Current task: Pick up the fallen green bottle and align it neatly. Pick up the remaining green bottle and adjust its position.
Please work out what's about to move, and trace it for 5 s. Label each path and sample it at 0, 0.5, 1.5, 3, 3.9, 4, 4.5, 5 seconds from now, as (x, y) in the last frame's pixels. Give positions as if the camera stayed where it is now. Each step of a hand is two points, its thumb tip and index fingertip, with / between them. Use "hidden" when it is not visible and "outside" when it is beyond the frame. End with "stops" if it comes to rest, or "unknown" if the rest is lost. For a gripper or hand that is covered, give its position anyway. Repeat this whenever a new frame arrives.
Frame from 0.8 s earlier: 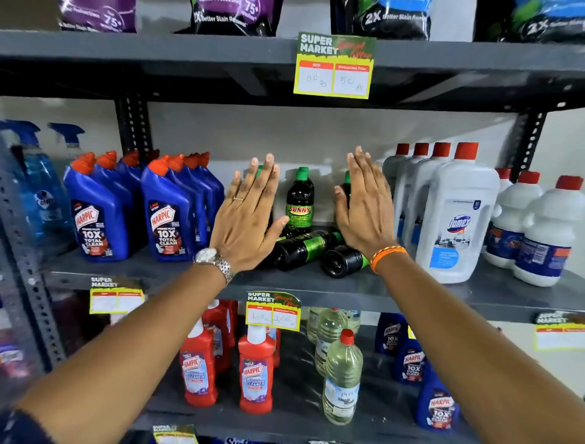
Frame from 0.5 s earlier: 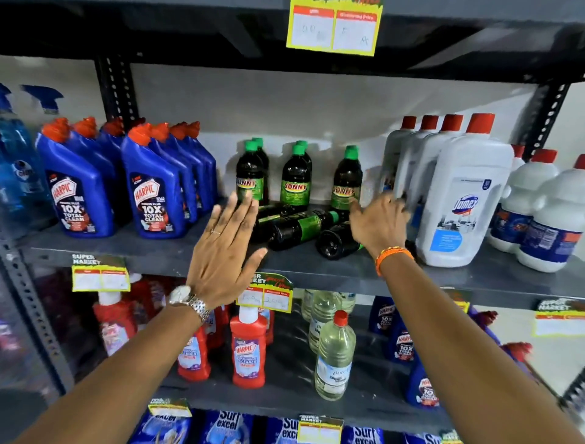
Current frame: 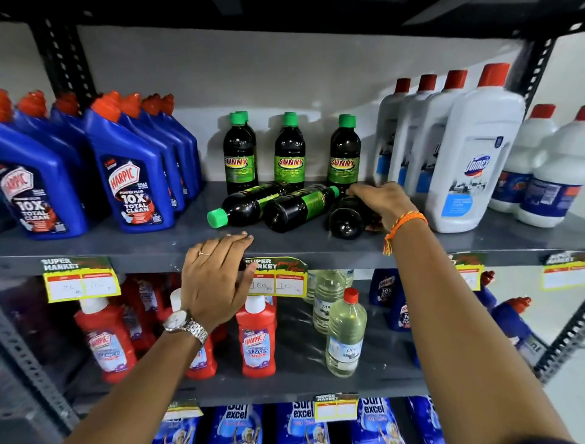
dark Sunny bottle with green cap: (352, 217) (361, 171) (358, 174) stops
dark Sunny bottle with green cap: (300, 207) (300, 207) (300, 207) (285, 213) (298, 180) stops
left hand: (252, 258)/(246, 239) (251, 258)/(244, 238) (249, 260)/(245, 240) (231, 266)/(230, 243) stops
right hand: (342, 185)/(356, 198) (358, 170)/(366, 172) (338, 207)/(363, 183) (286, 177)/(339, 178) (289, 195)/(321, 168) (290, 192)/(322, 162) (292, 210)/(314, 181) (280, 215)/(307, 185)

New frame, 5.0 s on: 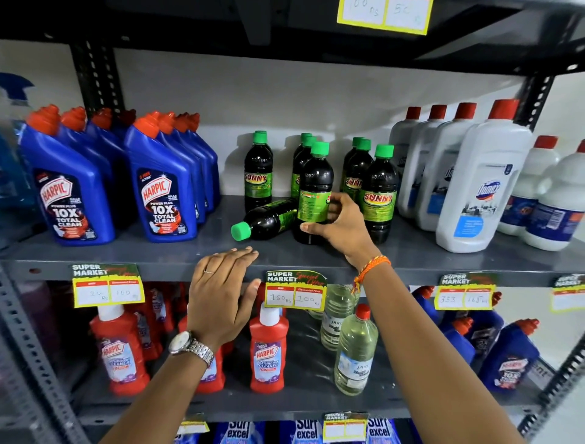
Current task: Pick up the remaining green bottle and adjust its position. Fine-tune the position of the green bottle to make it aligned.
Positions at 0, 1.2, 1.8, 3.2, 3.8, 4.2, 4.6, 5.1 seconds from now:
dark Sunny bottle with green cap: (268, 220) (254, 227) (251, 192) stops
left hand: (254, 275)/(252, 254) (229, 285)/(226, 256) (232, 283)/(228, 257) (235, 282)/(229, 258) (234, 279)/(230, 258) (259, 234)/(237, 208) (263, 232)/(252, 206) (263, 233)/(254, 209)
right hand: (299, 229)/(325, 202) (272, 234)/(233, 210) (228, 188)/(247, 162) (235, 174)/(248, 166) (229, 180)/(253, 171) (300, 236)/(335, 205) (299, 230)/(315, 207) (301, 231)/(315, 210)

